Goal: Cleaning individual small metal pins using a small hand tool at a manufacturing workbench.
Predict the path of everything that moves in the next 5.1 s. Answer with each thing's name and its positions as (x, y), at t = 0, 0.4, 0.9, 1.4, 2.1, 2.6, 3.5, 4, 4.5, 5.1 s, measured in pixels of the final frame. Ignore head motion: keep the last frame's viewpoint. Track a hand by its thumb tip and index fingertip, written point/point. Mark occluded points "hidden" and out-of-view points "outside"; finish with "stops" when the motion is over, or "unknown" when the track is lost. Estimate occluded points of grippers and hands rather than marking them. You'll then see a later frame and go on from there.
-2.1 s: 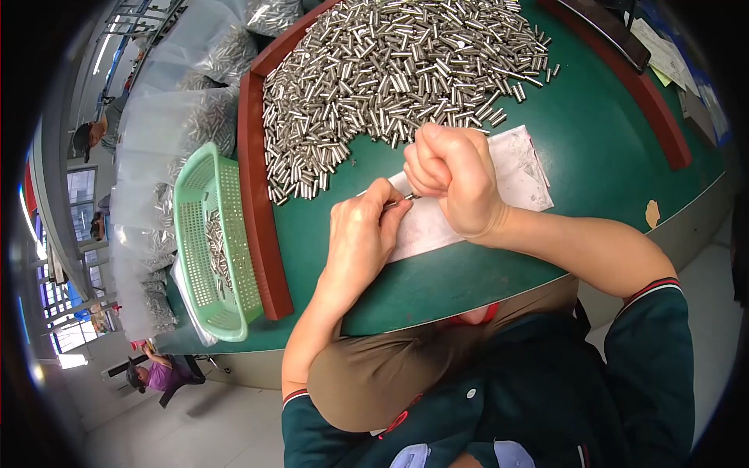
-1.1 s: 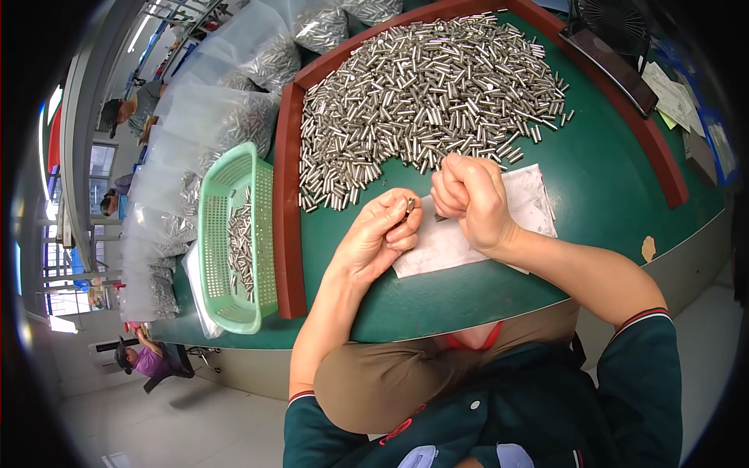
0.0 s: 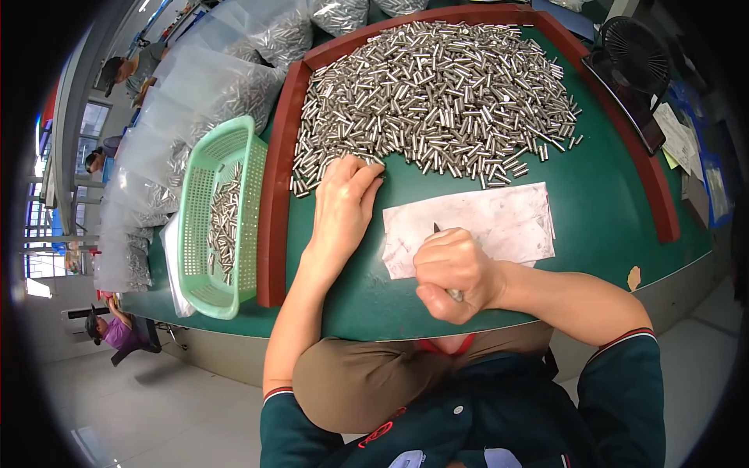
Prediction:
small pointed metal hand tool: (444, 255) (438, 267) (430, 268) (432, 272) (455, 259) (470, 236) (623, 57) (625, 58) (625, 58) (544, 154)
small steel pin: hidden hidden (394, 139) outside hidden hidden hidden hidden hidden hidden
left hand: (374, 181)/(375, 170) (367, 198)/(377, 182) (379, 136)/(381, 138) outside outside (371, 146)/(373, 136) (368, 166)/(377, 154) (370, 164)/(379, 153) unknown
right hand: (422, 286)/(443, 287) (406, 303)/(430, 298) (396, 305)/(420, 300) (398, 316)/(420, 310) (421, 299)/(445, 295) (443, 219)/(465, 228) (623, 62)/(606, 43) (620, 59)/(607, 49) (620, 60)/(607, 50) (541, 140)/(526, 112)

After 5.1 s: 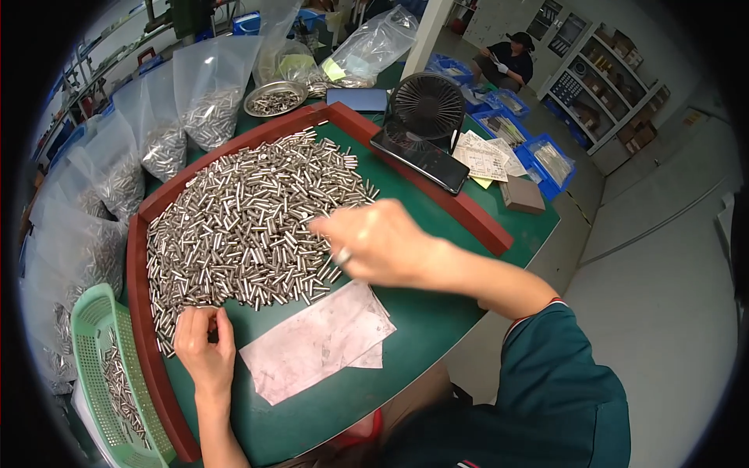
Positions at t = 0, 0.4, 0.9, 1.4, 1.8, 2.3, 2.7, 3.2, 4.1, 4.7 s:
small pointed metal hand tool: (344, 254) (306, 329) (322, 329) (324, 329) (323, 330) (322, 330) (322, 329) (319, 337) (335, 327) (344, 298)
left hand: (215, 317)/(212, 317) (231, 322)/(223, 317) (231, 328)/(230, 319) stops
right hand: (339, 241)/(318, 225) (287, 377)/(272, 365) (296, 379)/(296, 369) (298, 379)/(299, 369) (297, 378)/(299, 369) (296, 379)/(297, 369) (297, 378)/(298, 369) (300, 374)/(292, 365) (312, 316)/(299, 317) (328, 289)/(320, 294)

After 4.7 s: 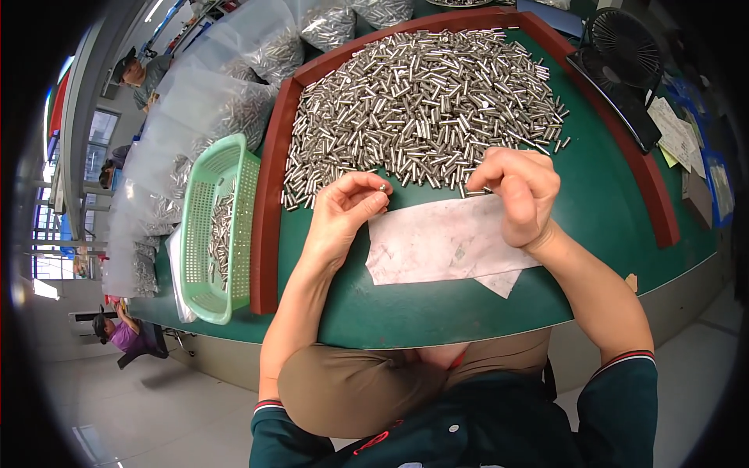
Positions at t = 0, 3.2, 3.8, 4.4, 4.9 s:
small pointed metal hand tool: (506, 201) (456, 222) (449, 218) (450, 216) (444, 220)
small steel pin: (384, 190) (430, 222) (368, 171) (353, 184) hidden
left hand: (382, 196)/(381, 187) (422, 227)/(416, 224) (338, 172)/(359, 168) (341, 174)/(354, 175) (380, 176)/(368, 177)
right hand: (491, 182)/(479, 188) (469, 159)/(477, 208) (471, 166)/(479, 213) (473, 161)/(481, 210) (463, 172)/(475, 217)

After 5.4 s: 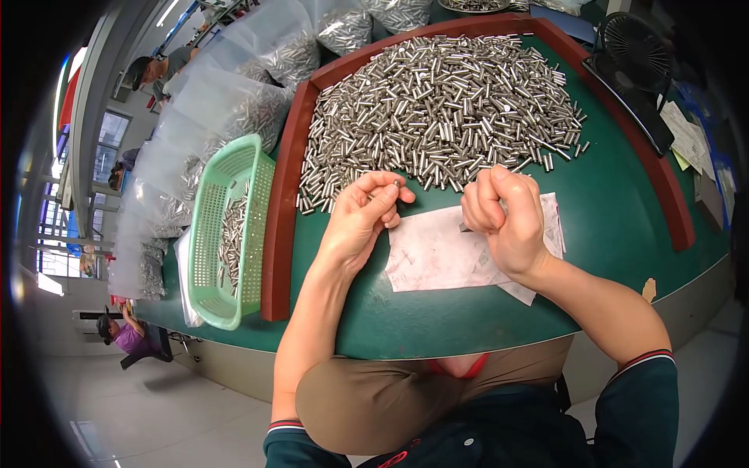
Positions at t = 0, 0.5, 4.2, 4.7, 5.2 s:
left hand: (393, 185)/(401, 181) (389, 182)/(400, 182) (433, 187)/(418, 180) (414, 190)/(410, 185) (409, 190)/(410, 185)

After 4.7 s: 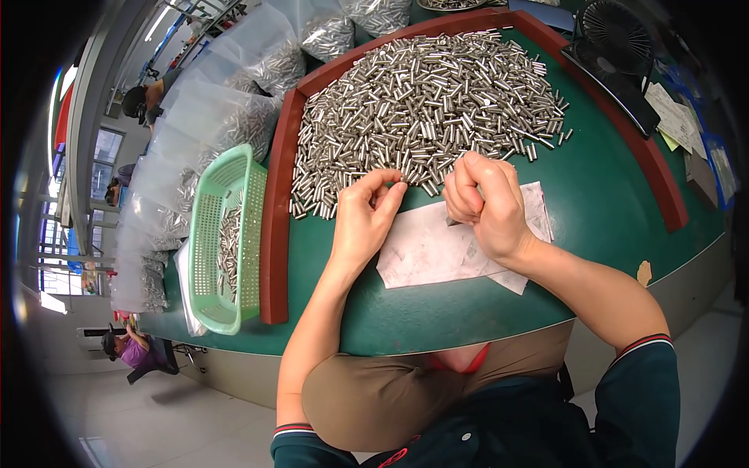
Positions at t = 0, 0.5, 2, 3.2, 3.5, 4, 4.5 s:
small steel pin: (401, 179) (401, 180) (436, 221) hidden hidden hidden hidden
left hand: (401, 188)/(397, 184) (396, 188)/(397, 183) (430, 228)/(425, 223) (395, 181)/(395, 190) (416, 186)/(406, 184) (386, 192)/(393, 189) (383, 189)/(396, 191)

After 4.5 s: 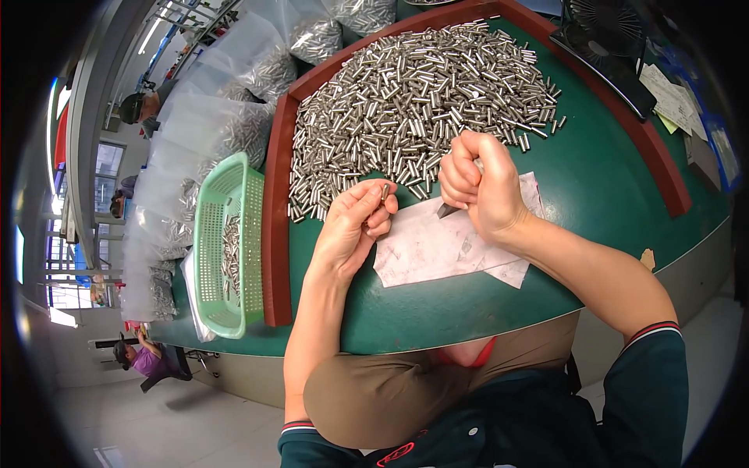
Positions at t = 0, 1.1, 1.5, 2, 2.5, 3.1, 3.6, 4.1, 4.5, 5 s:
small steel pin: (385, 193) (392, 192) (389, 189) (388, 185) (395, 193) (425, 225) (424, 224) (423, 225) (423, 222) (424, 219)
left hand: (376, 188)/(389, 189) (386, 191)/(391, 196) (379, 186)/(393, 191) (382, 185)/(397, 186) (392, 194)/(399, 190) (422, 232)/(409, 223) (421, 229)/(408, 228) (421, 228)/(408, 229) (421, 226)/(410, 224) (418, 222)/(405, 222)

